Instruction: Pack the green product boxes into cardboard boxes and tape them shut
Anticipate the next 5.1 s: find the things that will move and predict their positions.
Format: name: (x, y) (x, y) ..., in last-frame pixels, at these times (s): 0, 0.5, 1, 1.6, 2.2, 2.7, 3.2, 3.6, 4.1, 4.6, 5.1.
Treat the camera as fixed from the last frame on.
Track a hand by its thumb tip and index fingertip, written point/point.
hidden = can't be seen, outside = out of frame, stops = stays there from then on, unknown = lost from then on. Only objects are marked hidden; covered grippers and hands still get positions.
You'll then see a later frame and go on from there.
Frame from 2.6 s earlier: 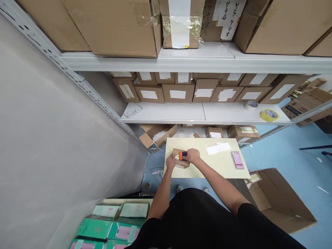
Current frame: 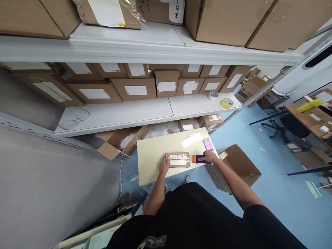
small flat cardboard box: (178, 160) (164, 159) (161, 161) (161, 160) (160, 160) (161, 161) (168, 150) (169, 147) stops
orange and blue tape dispenser: (199, 159) (168, 157) (158, 159) (184, 156) (189, 152) (194, 154) stops
white label sheet: (186, 142) (186, 142) (186, 142) (186, 142) (186, 142) (186, 142) (186, 142) (186, 142) (186, 142) (188, 138) (193, 136)
left hand: (168, 157)/(166, 156) (152, 157)/(149, 157) (151, 157)/(153, 157) (151, 159)/(153, 160) (150, 159)/(152, 159) (152, 158)/(154, 160) (164, 161)/(162, 157) (164, 156)/(162, 154) (181, 143)/(180, 140) (187, 141)/(185, 140) (191, 138)/(188, 136)
right hand: (198, 159)/(203, 158) (167, 159)/(174, 156) (156, 163)/(162, 156) (183, 157)/(187, 153) (190, 157)/(191, 156) (171, 158)/(170, 156) (176, 157)/(176, 153) (179, 152)/(177, 152) (193, 138)/(191, 137) (189, 140)/(189, 137) (200, 133)/(202, 136)

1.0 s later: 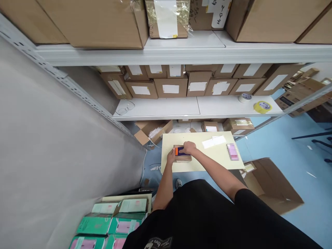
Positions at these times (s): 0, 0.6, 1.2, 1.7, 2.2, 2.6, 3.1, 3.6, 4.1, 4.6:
small flat cardboard box: (182, 154) (182, 153) (181, 153) (183, 153) (189, 145) (191, 143) (193, 144) stops
orange and blue tape dispenser: (180, 151) (205, 154) (210, 152) (215, 155) stops
white label sheet: (207, 144) (207, 144) (207, 144) (207, 144) (207, 144) (207, 144) (207, 144) (211, 139) (217, 136) (223, 134)
left hand: (174, 148)/(175, 149) (174, 149)/(175, 152) (174, 149)/(174, 151) (175, 149)/(176, 151) (185, 154)/(183, 150) (186, 150)/(184, 148) (203, 141)/(203, 138) (209, 141)/(207, 140) (215, 138)/(212, 135) (224, 133)/(220, 133)
right hand: (179, 153)/(184, 148) (204, 154)/(208, 151) (210, 156)/(211, 156) (192, 153)/(191, 151) (197, 152)/(197, 149) (201, 149)/(198, 149) (216, 139)/(214, 137) (212, 141)/(211, 138) (225, 135)/(227, 138) (241, 136)/(239, 140)

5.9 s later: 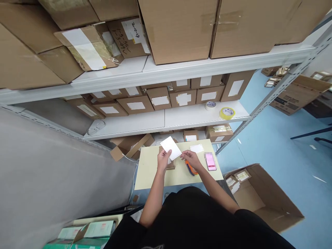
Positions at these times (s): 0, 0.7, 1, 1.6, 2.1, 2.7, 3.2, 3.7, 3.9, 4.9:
small flat cardboard box: (170, 165) (170, 165) (170, 165) (170, 165) (170, 165) (170, 165) (170, 165) (170, 165) (170, 165) (167, 157)
white label sheet: (171, 148) (171, 148) (178, 155) (176, 153) (160, 148) (122, 156) (116, 162) (155, 154) (159, 155) (166, 156)
left hand: (172, 150)/(171, 147) (172, 149)/(171, 147) (178, 152)/(175, 149) (174, 153)/(177, 154) (153, 148)/(156, 152) (115, 162)/(119, 164) (115, 168)/(117, 168) (153, 163)/(153, 160) (158, 160)/(157, 160) (164, 160)/(163, 158)
right hand: (182, 155)/(182, 155) (182, 154)/(182, 156) (182, 154)/(182, 155) (178, 153)/(179, 155) (175, 150)/(178, 153) (134, 149)/(139, 149) (125, 156)/(129, 163) (153, 158)/(157, 162) (158, 160)/(164, 165) (172, 160)/(175, 159)

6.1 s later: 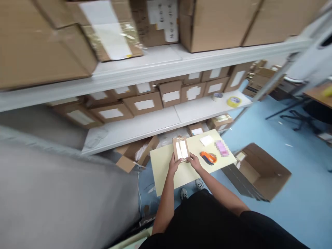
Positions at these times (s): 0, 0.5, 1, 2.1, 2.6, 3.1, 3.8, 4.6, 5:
small flat cardboard box: (181, 149) (240, 144) (275, 148) hidden hidden hidden hidden hidden hidden
orange and blue tape dispenser: (208, 158) (208, 158) (208, 158) (208, 158) (208, 158) (208, 155) (205, 152) (201, 146) (200, 140)
left hand: (183, 157)/(177, 150) (238, 151)/(233, 142) (272, 148)/(263, 140) (234, 129)/(230, 123) (190, 144)/(186, 139) (200, 161)/(196, 157) (200, 158)/(196, 154) (197, 139)/(199, 141) (194, 130)/(197, 131)

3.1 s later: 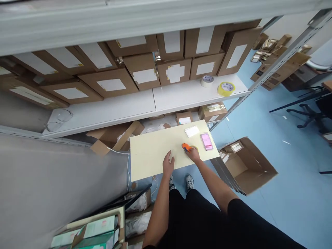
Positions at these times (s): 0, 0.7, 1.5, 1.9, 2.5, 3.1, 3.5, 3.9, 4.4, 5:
orange and blue tape dispenser: (187, 149) (184, 146) (165, 145) (167, 138) (177, 109) (176, 99) (182, 98) stops
left hand: (174, 157)/(171, 151) (172, 153)/(170, 149) (152, 138)/(156, 140) (149, 127)/(156, 128) (158, 116)/(139, 104) (153, 136)/(152, 130) (132, 167)/(126, 159) outside outside outside
right hand: (188, 152)/(189, 151) (186, 150)/(186, 146) (163, 154)/(166, 145) (165, 145)/(168, 140) (182, 115)/(181, 109) (179, 100)/(177, 95) (141, 141)/(138, 135) (85, 229)/(85, 219) outside outside

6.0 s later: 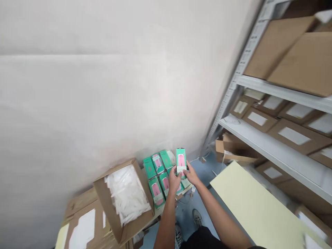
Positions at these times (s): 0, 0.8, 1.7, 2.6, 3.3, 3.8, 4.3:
green product box: (181, 160) (266, 193) (263, 194) (271, 198) (270, 196) (268, 194) (272, 197)
right hand: (184, 171)/(183, 161) (267, 202)/(265, 193) (267, 199)/(270, 199) (266, 200)/(270, 201) (270, 200)/(272, 198) (264, 195)/(272, 195) (315, 195)/(322, 194)

